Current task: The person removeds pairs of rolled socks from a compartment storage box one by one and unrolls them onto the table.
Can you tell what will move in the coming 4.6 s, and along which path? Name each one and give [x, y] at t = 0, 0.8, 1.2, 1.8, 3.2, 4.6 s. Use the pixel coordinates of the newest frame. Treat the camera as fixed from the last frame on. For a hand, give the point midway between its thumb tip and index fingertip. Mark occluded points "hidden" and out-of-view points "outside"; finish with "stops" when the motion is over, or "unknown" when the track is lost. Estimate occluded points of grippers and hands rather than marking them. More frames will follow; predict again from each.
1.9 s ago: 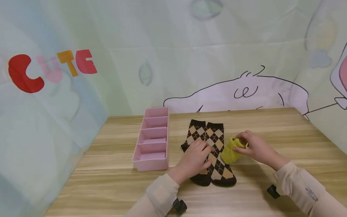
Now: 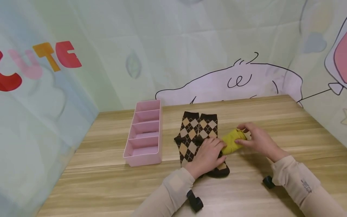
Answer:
yellow sock with cartoon figure: [232, 141] [232, 142] [231, 142] [231, 148] [227, 142] [231, 148]
left hand: [219, 150] [218, 147] [218, 146] [217, 144] [218, 156] [223, 161]
right hand: [229, 134] [227, 141] [226, 143] [226, 146] [223, 133] [227, 146]

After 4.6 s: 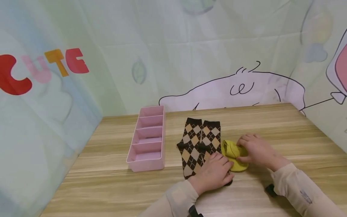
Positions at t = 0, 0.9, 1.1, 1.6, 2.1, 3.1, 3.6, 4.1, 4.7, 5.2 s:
right hand: [230, 152] [230, 143] [230, 140] [230, 135] [228, 133] [228, 138] [227, 133] [226, 126] [223, 126] [222, 130]

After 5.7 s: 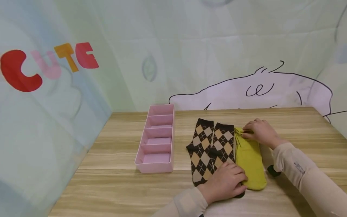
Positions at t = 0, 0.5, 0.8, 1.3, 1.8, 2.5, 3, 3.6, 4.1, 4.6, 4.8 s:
yellow sock with cartoon figure: [249, 159] [250, 158] [250, 158] [250, 156] [250, 157] [250, 157] [250, 156] [250, 156] [250, 154] [251, 151] [252, 150]
left hand: [239, 182] [239, 183] [239, 182] [239, 183] [239, 183] [239, 183] [240, 181] [240, 183] [238, 179] [242, 176] [244, 176]
right hand: [234, 132] [235, 126] [234, 124] [233, 122] [233, 122] [233, 123] [237, 121] [242, 124] [241, 125] [242, 123] [243, 121]

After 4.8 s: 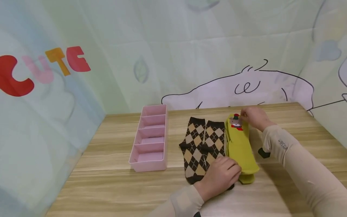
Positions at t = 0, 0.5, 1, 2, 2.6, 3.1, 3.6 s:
yellow sock with cartoon figure: [240, 145] [247, 145] [257, 150] [264, 156] [264, 158] stops
left hand: [233, 169] [240, 170] [251, 176] [259, 183] [259, 187] [254, 190] [254, 192]
right hand: [233, 118] [237, 118] [245, 120] [250, 125] [250, 125] [250, 125] [250, 122]

